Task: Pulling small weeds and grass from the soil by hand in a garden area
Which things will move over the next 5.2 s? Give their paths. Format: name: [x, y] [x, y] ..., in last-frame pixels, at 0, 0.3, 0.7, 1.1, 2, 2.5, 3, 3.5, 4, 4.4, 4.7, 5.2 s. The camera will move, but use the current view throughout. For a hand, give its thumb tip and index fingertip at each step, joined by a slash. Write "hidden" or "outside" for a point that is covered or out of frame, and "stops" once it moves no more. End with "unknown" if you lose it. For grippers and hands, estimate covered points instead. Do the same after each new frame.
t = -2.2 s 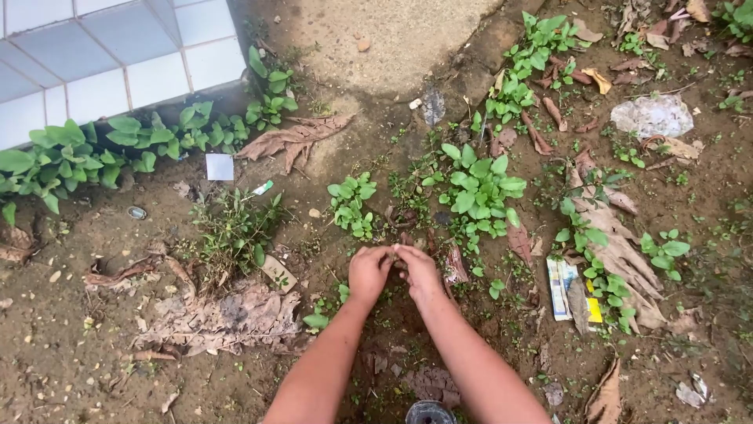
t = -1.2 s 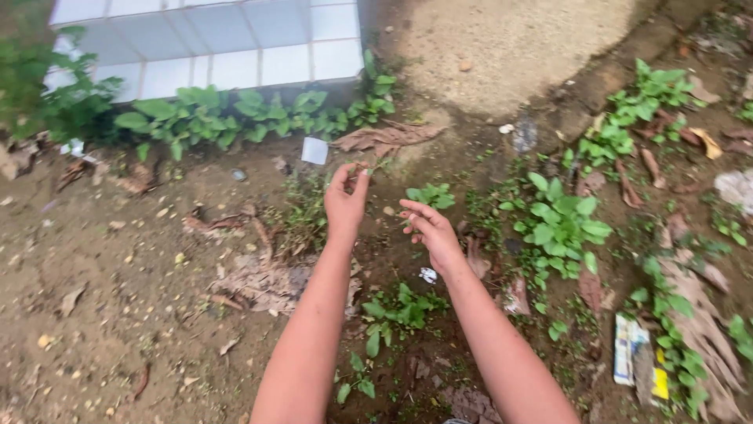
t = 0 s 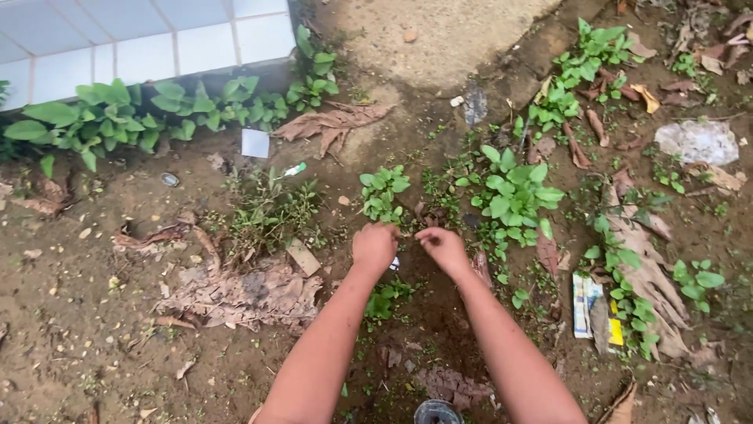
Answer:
small tuft of weeds: hidden hidden hidden hidden hidden hidden hidden [332, 239] [336, 228] [335, 228] [328, 218] [296, 185]
left hand: [394, 243]/[395, 238] [385, 248]/[391, 238] [376, 245]/[377, 236] [382, 242]/[377, 231] [397, 239]/[397, 236] [395, 245]/[398, 234] [340, 237]/[342, 228] [330, 251]/[326, 230] [337, 237]/[333, 228] [332, 230]/[329, 232] [325, 215]/[322, 218] [296, 187]/[296, 181]
right hand: [425, 243]/[416, 235] [405, 254]/[402, 244] [402, 252]/[401, 249] [413, 239]/[414, 237] [409, 241]/[408, 239] [410, 234]/[411, 235] [375, 228]/[378, 225] [339, 247]/[337, 232] [343, 230]/[343, 226] [342, 233]/[343, 231] [337, 218]/[334, 216] [302, 193]/[300, 185]

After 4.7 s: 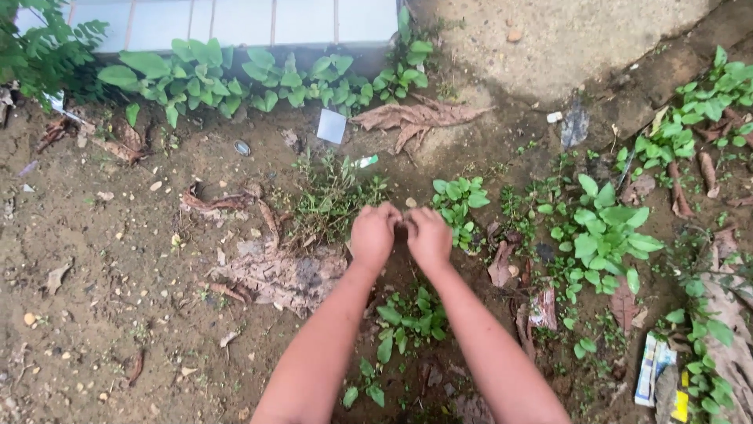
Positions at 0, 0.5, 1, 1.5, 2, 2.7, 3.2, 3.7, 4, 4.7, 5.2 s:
small brown dry leaf: [500, 264] [500, 264] [500, 264] [500, 264] [514, 264] [359, 195] [312, 204] stops
small tuft of weeds: [401, 224] [389, 190] hidden hidden hidden hidden hidden hidden hidden hidden hidden
small tuft of weeds: hidden hidden hidden hidden hidden hidden hidden [498, 249] [498, 249] [498, 249] [491, 262]
left hand: [398, 220]/[394, 222] [387, 192]/[388, 186] [372, 204]/[371, 184] [484, 264]/[488, 254] [504, 276]/[507, 262] [342, 206]/[336, 191] [482, 242]/[490, 231] [483, 268]/[485, 257] [479, 269]/[483, 257] [480, 271]/[482, 261] [478, 271]/[481, 264]
right hand: [408, 225]/[406, 222] [391, 199]/[390, 190] [409, 204]/[411, 189] [519, 269]/[537, 228] [514, 263]/[519, 253] [368, 206]/[379, 177] [539, 242]/[541, 233] [505, 264]/[508, 251] [499, 259]/[503, 255] [515, 263]/[519, 259] [490, 272]/[490, 261]

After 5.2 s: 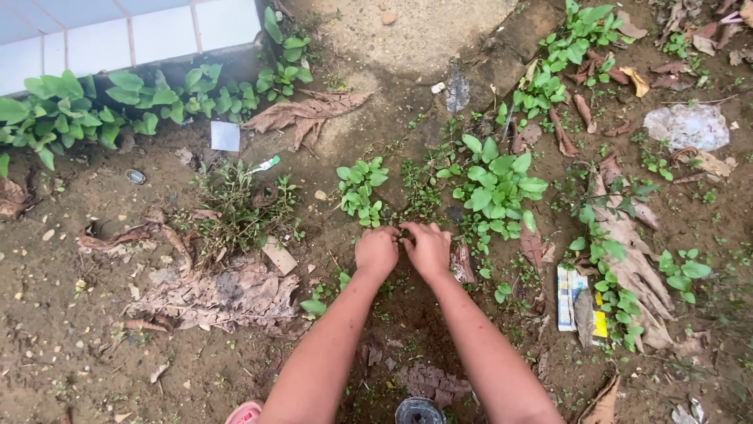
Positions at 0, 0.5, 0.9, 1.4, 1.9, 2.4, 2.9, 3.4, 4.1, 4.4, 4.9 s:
small tuft of weeds: [402, 232] [401, 234] [411, 224] [428, 209] [307, 198] hidden hidden hidden hidden hidden hidden
left hand: [394, 243]/[397, 237] [394, 245]/[397, 238] [400, 245]/[403, 238] [418, 225]/[416, 201] [306, 199]/[302, 190] [228, 210]/[222, 191] [390, 236]/[399, 225] [406, 243]/[409, 230] [409, 239]/[409, 227] [409, 239]/[410, 227] [409, 243]/[412, 233]
right hand: [404, 242]/[402, 231] [409, 240]/[409, 240] [428, 237]/[423, 236] [443, 206]/[442, 202] [310, 194]/[310, 190] [268, 200]/[266, 192] [438, 212]/[437, 207] [430, 229]/[432, 229] [423, 230]/[420, 225] [424, 227]/[424, 224] [424, 236]/[423, 235]

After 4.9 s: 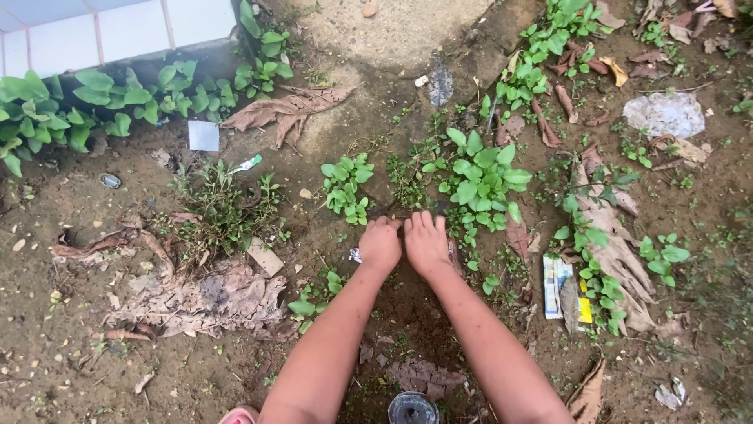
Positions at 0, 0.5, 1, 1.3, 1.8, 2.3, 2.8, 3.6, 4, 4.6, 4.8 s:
wiry weed sprigs: [401, 214] [409, 223] [412, 219] [418, 191] [374, 162] [223, 208] hidden hidden hidden hidden hidden
tiny weeds with muddy roots: hidden hidden hidden hidden hidden hidden hidden hidden [416, 248] [397, 224] [390, 228]
left hand: [397, 240]/[400, 229] [408, 235]/[407, 231] [413, 231]/[410, 225] [419, 205]/[416, 200] [368, 183]/[366, 176] [219, 221]/[202, 206] [349, 219]/[351, 207] [417, 260]/[419, 252] [414, 252]/[412, 250] [406, 225]/[403, 222] [399, 230]/[400, 226]
right hand: [411, 233]/[411, 232] [422, 231]/[420, 230] [421, 222]/[420, 224] [426, 196]/[426, 190] [392, 190]/[387, 177] [257, 228]/[248, 213] [376, 219]/[370, 207] [431, 260]/[432, 256] [427, 256]/[427, 251] [435, 264]/[435, 260] [432, 262]/[430, 259]

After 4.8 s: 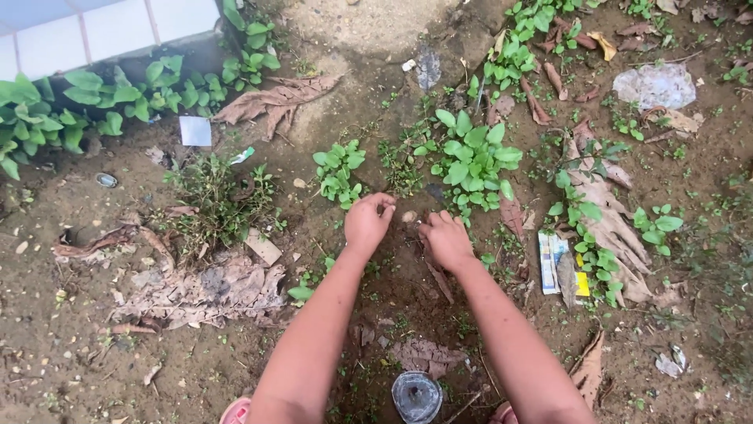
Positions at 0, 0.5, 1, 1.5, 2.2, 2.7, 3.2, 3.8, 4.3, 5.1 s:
tiny weeds with muddy roots: [382, 208] [403, 236] [405, 224] [381, 191] hidden hidden hidden hidden hidden hidden
bunch of tiny green weeds: hidden hidden hidden hidden hidden hidden [379, 231] [388, 248] [390, 226] [386, 225]
left hand: [392, 210]/[392, 206] [404, 245]/[403, 244] [409, 236]/[405, 232] [396, 196]/[392, 192] [215, 203]/[189, 194] [358, 236]/[360, 233] [375, 235]/[384, 232] [389, 257]/[386, 253] [394, 235]/[387, 230] [389, 236]/[385, 232]
right hand: [427, 243]/[425, 240] [413, 243]/[416, 241] [421, 230]/[416, 230] [437, 180]/[432, 172] [271, 218]/[260, 202] [382, 279]/[372, 260] [390, 250]/[387, 243] [395, 274]/[396, 258] [397, 246]/[399, 241] [395, 247]/[398, 245]

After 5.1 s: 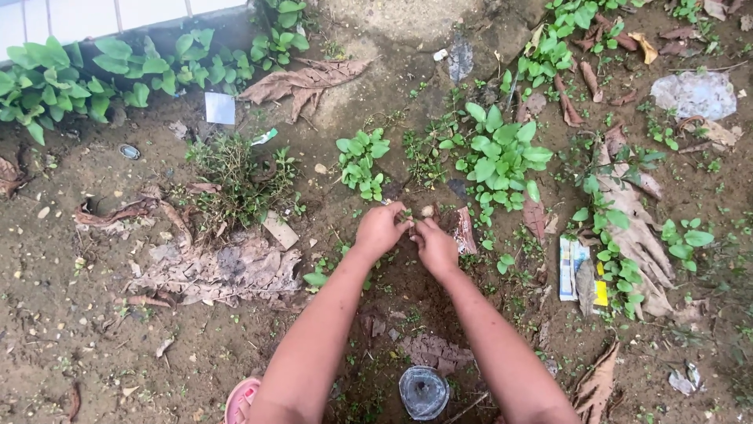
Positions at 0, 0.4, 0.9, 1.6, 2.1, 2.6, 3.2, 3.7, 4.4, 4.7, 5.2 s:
bunch of tiny green weeds: [406, 217] [407, 215] [381, 176] [232, 161] hidden hidden hidden hidden hidden hidden hidden
small leafy seedling: hidden hidden hidden hidden [368, 184] [368, 184] [371, 183] [373, 184] [399, 151] [368, 176] hidden
left hand: [409, 228]/[405, 224] [411, 226]/[406, 221] [390, 182]/[388, 176] [239, 167]/[228, 146] [360, 200]/[362, 185] [357, 198]/[362, 181] [361, 198]/[366, 181] [360, 197]/[367, 181] [361, 196]/[363, 186] [363, 203]/[364, 194] [339, 202]/[335, 186]
right hand: [412, 240]/[416, 238] [412, 238]/[416, 238] [405, 196]/[406, 186] [312, 176]/[307, 164] [368, 203]/[370, 178] [371, 191]/[374, 185] [374, 194]/[373, 190] [377, 195]/[377, 193] [394, 160]/[398, 154] [365, 180]/[373, 175] [276, 161]/[273, 154]

